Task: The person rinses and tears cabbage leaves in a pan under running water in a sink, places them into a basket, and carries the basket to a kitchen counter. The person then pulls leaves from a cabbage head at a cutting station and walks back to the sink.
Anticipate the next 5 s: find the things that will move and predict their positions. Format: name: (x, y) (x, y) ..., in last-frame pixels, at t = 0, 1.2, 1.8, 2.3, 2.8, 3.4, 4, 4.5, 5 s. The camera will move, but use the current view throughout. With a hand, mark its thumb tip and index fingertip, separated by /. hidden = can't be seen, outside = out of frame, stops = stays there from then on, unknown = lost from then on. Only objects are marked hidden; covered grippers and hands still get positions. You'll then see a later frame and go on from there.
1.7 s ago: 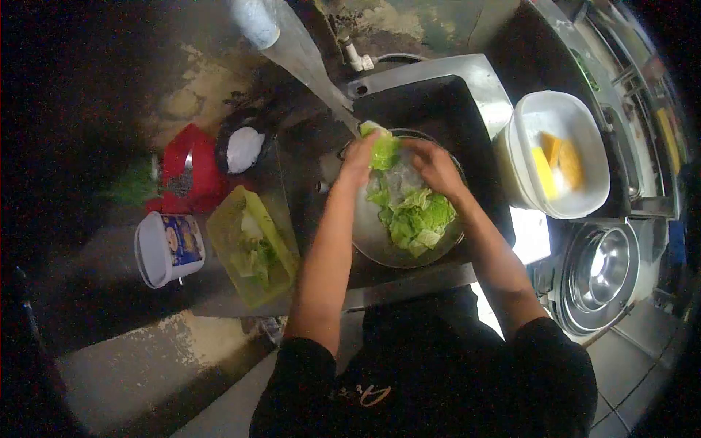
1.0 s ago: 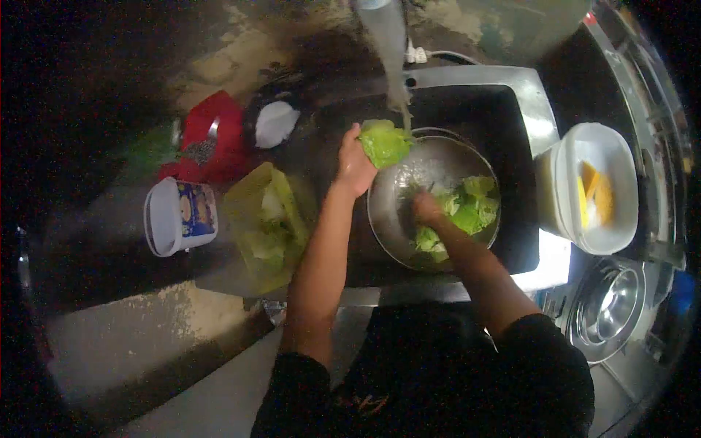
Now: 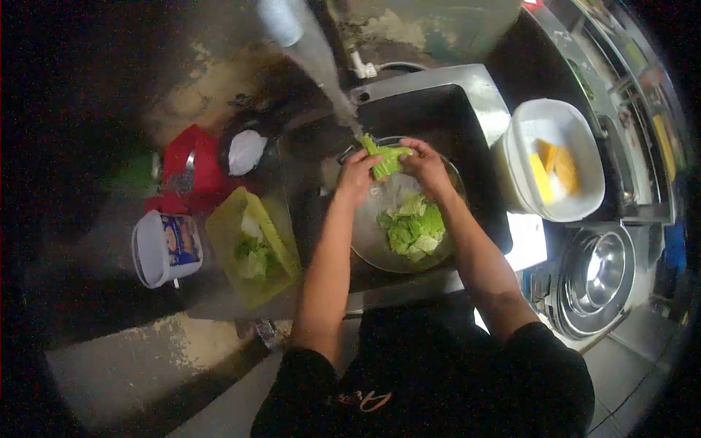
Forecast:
green cabbage leaf: (386, 159) (378, 156) (396, 173) (378, 172) (345, 155) (388, 223) hidden hidden hidden
pale green cabbage leaf: hidden hidden hidden hidden hidden hidden (362, 166) (398, 155) (400, 151)
left hand: (378, 152)/(381, 152) (361, 145)/(360, 143) (387, 148)/(391, 142) (335, 152)/(335, 153) (219, 324)/(218, 324) (247, 335)/(232, 324) (338, 180)/(335, 175) (386, 147)/(385, 144) (396, 163)/(391, 154)
right hand: (402, 158)/(400, 144) (405, 137)/(379, 135) (395, 153)/(387, 157) (383, 162)/(376, 161) (348, 160)/(341, 159) (395, 220)/(394, 210) (379, 152)/(375, 155) (423, 181)/(420, 172) (407, 158)/(396, 158)

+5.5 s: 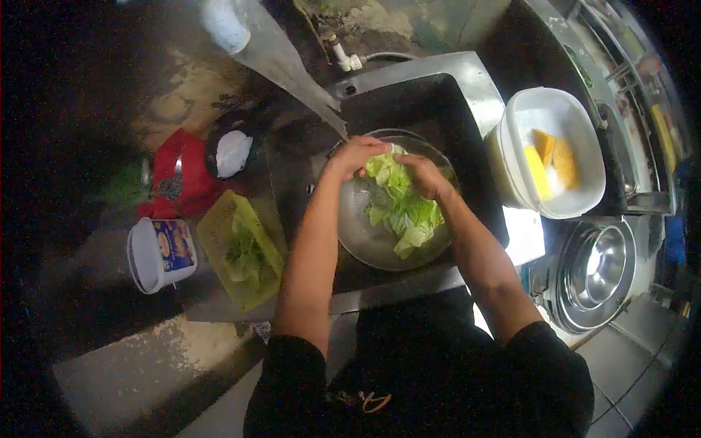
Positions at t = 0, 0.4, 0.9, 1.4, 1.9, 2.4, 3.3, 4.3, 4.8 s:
pale green cabbage leaf: (386, 168) (381, 143) (324, 168) (233, 252) hidden hidden hidden hidden hidden
cabbage leaf with pale rib: hidden (403, 176) (368, 169) (353, 163) (390, 156) (381, 146) (388, 147) (367, 158) (244, 265)
left hand: (386, 152)/(385, 156) (384, 136)/(383, 139) (318, 161)/(319, 157) (311, 184)/(295, 163) (388, 145)/(385, 143) (372, 147)/(370, 124) (397, 162)/(395, 154) (360, 147)/(359, 140) (223, 268)/(212, 262)
right hand: (398, 156)/(391, 160) (408, 155)/(401, 158) (355, 160)/(355, 159) (352, 154)/(342, 141) (401, 158)/(399, 146) (389, 154)/(384, 154) (391, 153)/(386, 155) (391, 154)/(384, 156) (340, 138)/(335, 138)

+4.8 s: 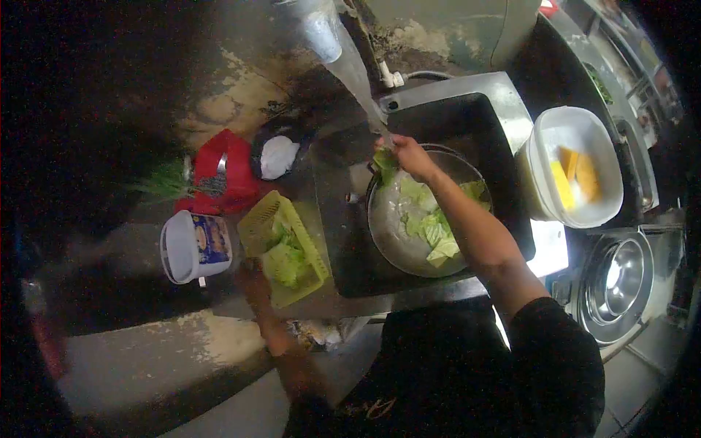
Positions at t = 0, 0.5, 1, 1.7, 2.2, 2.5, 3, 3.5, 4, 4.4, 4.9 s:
green cabbage leaf: (384, 164) (414, 149) (427, 154) (426, 167) (434, 161) (402, 165) (354, 174) (282, 259) hidden hidden hidden
white-stemmed cabbage piece: hidden hidden hidden hidden hidden hidden hidden (412, 196) (411, 154) (420, 146) (380, 168)
left hand: (261, 264)/(251, 258) (410, 156)/(402, 152) (420, 147)/(418, 148) (422, 166)/(420, 163) (422, 166)/(422, 165) (401, 157)/(400, 157) (352, 175)/(346, 164) (262, 262)/(252, 252) (406, 155)/(408, 156) (410, 144)/(411, 143) (372, 169)/(381, 169)
right hand: (384, 149)/(380, 149) (431, 144)/(427, 136) (446, 139)/(444, 129) (432, 156)/(426, 148) (442, 155)/(438, 155) (445, 154)/(440, 153) (403, 150)/(395, 149) (419, 201)/(419, 188) (413, 166)/(409, 167) (431, 160)/(425, 161) (402, 215)/(404, 194)

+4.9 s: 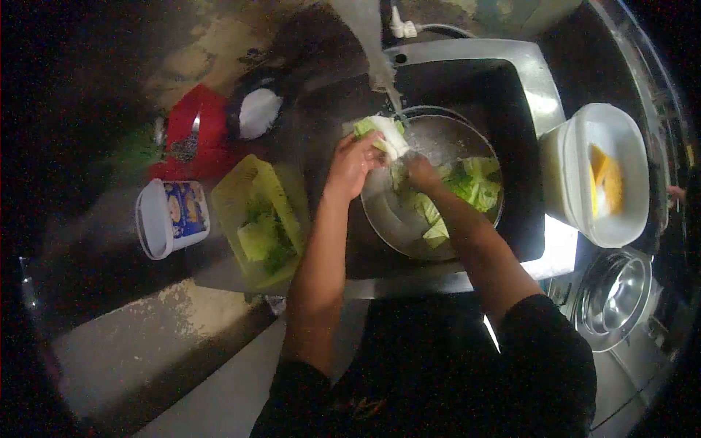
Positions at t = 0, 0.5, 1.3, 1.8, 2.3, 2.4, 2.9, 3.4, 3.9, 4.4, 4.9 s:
white-stemmed cabbage piece: (382, 136) (355, 146) (424, 123) (311, 196) (247, 245) stops
small cabbage leaf piece: (401, 175) (396, 125) (422, 117) hidden hidden hidden hidden hidden hidden hidden hidden
green cabbage leaf: hidden hidden hidden hidden hidden (417, 167) (432, 140) (428, 133) (422, 136) (417, 153) (419, 139)
left hand: (371, 136)/(383, 135) (351, 136)/(358, 135) (425, 119)/(423, 113) (258, 239)/(248, 222) (366, 190)/(358, 175) (397, 183)/(387, 172) (423, 134)/(424, 131) (424, 125)/(418, 115) (414, 132)/(412, 107) (429, 143)/(433, 120) (418, 128)/(421, 108)
right hand: (400, 184)/(404, 160) (406, 121)/(396, 118) (440, 120)/(435, 118) (418, 184)/(413, 175) (418, 168)/(419, 162) (412, 177)/(410, 166) (439, 143)/(439, 129) (443, 134)/(435, 135) (459, 129)/(452, 117) (440, 143)/(432, 140) (437, 137)/(436, 137)

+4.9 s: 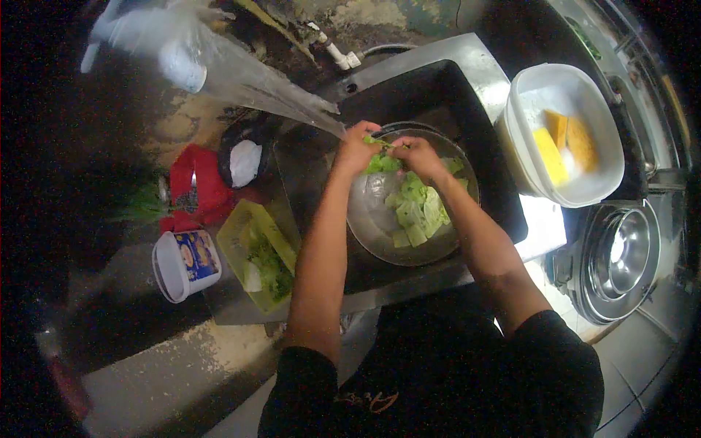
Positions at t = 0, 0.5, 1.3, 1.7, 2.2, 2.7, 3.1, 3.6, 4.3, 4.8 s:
green cabbage leaf: (381, 157) (363, 145) (380, 160) (362, 168) (259, 257) (263, 258) hidden hidden hidden hidden
white-stemmed cabbage piece: hidden hidden hidden hidden hidden (384, 185) (393, 153) (380, 147) (372, 142) (250, 267)
left hand: (376, 147)/(375, 128) (350, 126)/(343, 117) (382, 148)/(380, 148) (357, 160)/(356, 154) (261, 271)/(246, 263) (362, 203)/(355, 192) (392, 151)/(391, 148) (372, 141)/(363, 127) (374, 141)/(370, 136) (258, 272)/(246, 263)
right hand: (392, 151)/(392, 151) (417, 134)/(406, 127) (391, 148)/(392, 115) (383, 146)/(377, 131) (398, 186)/(398, 167) (383, 172)/(381, 173) (416, 148)/(410, 142) (407, 150)/(397, 143) (386, 144)/(380, 127) (387, 181)/(384, 174)

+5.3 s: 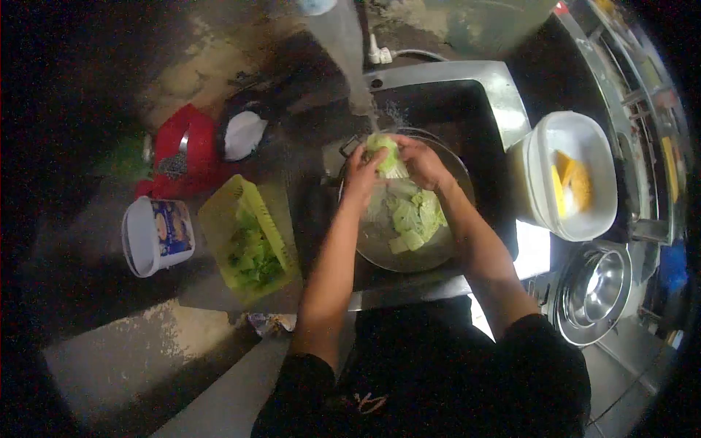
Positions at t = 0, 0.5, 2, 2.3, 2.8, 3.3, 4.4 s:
pale ribbed cabbage leaf: (387, 154) (404, 145) (410, 146) (395, 147) (237, 220) (245, 227) hidden
large pale cabbage leaf: hidden hidden hidden hidden (400, 207) (384, 155) (419, 151)
left hand: (382, 152)/(377, 146) (395, 139)/(382, 132) (405, 142)/(400, 128) (386, 134)/(379, 125) (234, 228)/(221, 219) (366, 180)/(354, 162) (393, 135)/(390, 134)
right hand: (396, 151)/(384, 139) (423, 146)/(424, 130) (424, 137)/(404, 142) (419, 138)/(399, 148) (399, 198)/(397, 188) (400, 145)/(387, 143) (455, 145)/(437, 138)

